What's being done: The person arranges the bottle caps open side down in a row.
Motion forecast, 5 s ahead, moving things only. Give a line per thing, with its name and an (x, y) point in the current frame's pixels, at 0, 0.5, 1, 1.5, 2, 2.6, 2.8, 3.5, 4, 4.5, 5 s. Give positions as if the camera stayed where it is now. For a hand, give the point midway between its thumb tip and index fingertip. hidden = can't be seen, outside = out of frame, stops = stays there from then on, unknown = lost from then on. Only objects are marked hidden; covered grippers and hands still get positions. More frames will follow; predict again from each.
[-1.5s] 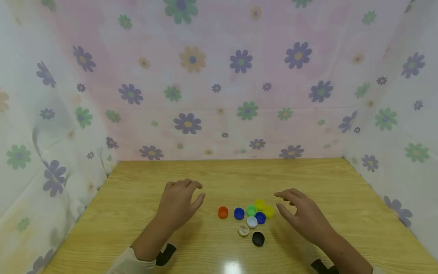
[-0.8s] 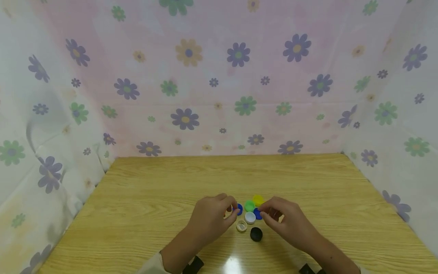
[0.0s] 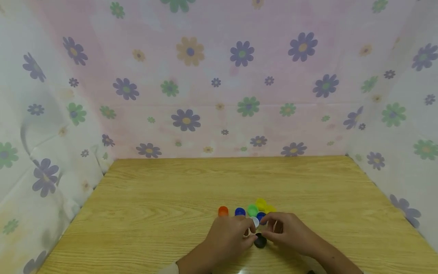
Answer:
black bottle cap: (260, 241) (260, 241) (257, 243) (256, 243) (256, 241) (256, 229) (256, 227) (255, 223) (255, 226) (255, 225) (255, 221)
left hand: (259, 236) (257, 245) (254, 247) (255, 249) (256, 247) (258, 233) (259, 230) (257, 227) (257, 229) (258, 228) (257, 226)
right hand: (264, 231) (264, 241) (261, 247) (261, 248) (260, 247) (260, 234) (260, 230) (260, 226) (260, 222) stops

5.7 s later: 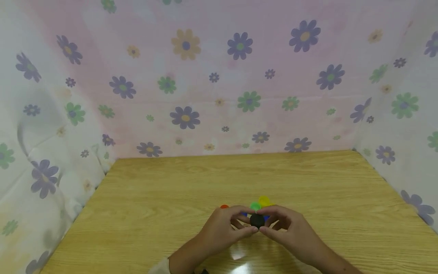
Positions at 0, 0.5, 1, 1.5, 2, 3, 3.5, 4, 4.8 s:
black bottle cap: (257, 221) (256, 221) (254, 223) (230, 235) (214, 240) (212, 243) (212, 243) hidden hidden
left hand: (261, 223) (261, 227) (258, 228) (235, 239) (219, 245) (216, 243) (237, 226) (248, 228) (247, 234)
right hand: (263, 222) (261, 225) (260, 226) (235, 239) (220, 245) (222, 244) (246, 228) (251, 229) (250, 235)

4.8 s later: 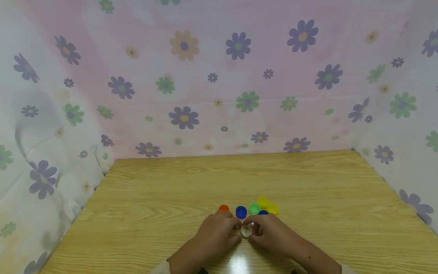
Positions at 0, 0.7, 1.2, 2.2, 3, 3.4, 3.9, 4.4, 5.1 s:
clear bottle cap: (246, 231) (245, 232) (245, 228) (245, 221) (245, 219) (245, 218) (244, 218) (242, 218) (224, 221)
left hand: (246, 234) (246, 236) (248, 232) (248, 222) (249, 222) (248, 222) (246, 220) (248, 221) (228, 226)
right hand: (249, 235) (248, 235) (249, 234) (248, 224) (248, 220) (249, 220) (249, 219) (246, 221) (227, 225)

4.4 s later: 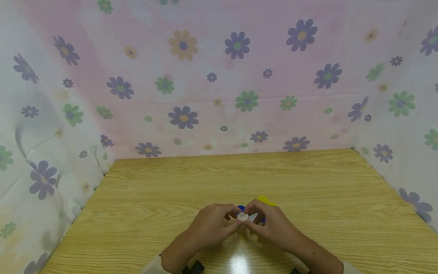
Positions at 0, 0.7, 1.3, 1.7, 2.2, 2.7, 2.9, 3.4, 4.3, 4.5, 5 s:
clear bottle cap: (242, 217) (224, 220) (198, 229) (196, 234) (196, 238) stops
left hand: (248, 220) (228, 225) (203, 234) (203, 239) (201, 242) (204, 228) (213, 219) (223, 213) (225, 222) (226, 221) (228, 216)
right hand: (246, 220) (226, 224) (202, 235) (201, 240) (202, 243) (215, 226) (225, 215) (230, 211) (230, 216) stops

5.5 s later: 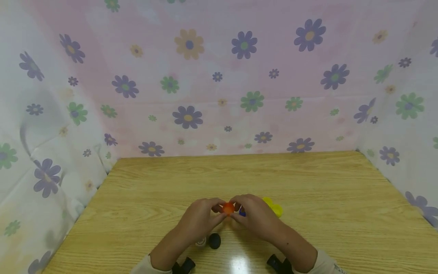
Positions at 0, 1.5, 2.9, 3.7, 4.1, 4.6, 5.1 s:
orange bottle cap: (228, 209) (227, 206) (229, 203) (228, 203) (227, 205) (228, 214) (227, 231)
left hand: (232, 212) (232, 208) (229, 205) (230, 205) (231, 209) (231, 220) (229, 236)
right hand: (233, 212) (232, 205) (233, 205) (231, 206) (232, 208) (231, 220) (231, 236)

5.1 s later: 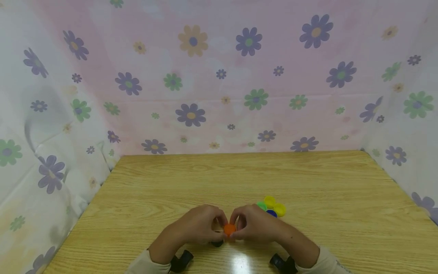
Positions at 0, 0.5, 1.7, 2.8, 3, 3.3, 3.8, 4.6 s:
left hand: (232, 235) (231, 240) (241, 222) (247, 220) (248, 221) (248, 221) (248, 218) (249, 211)
right hand: (234, 235) (234, 239) (251, 220) (254, 220) (253, 222) (253, 223) (252, 219) (251, 212)

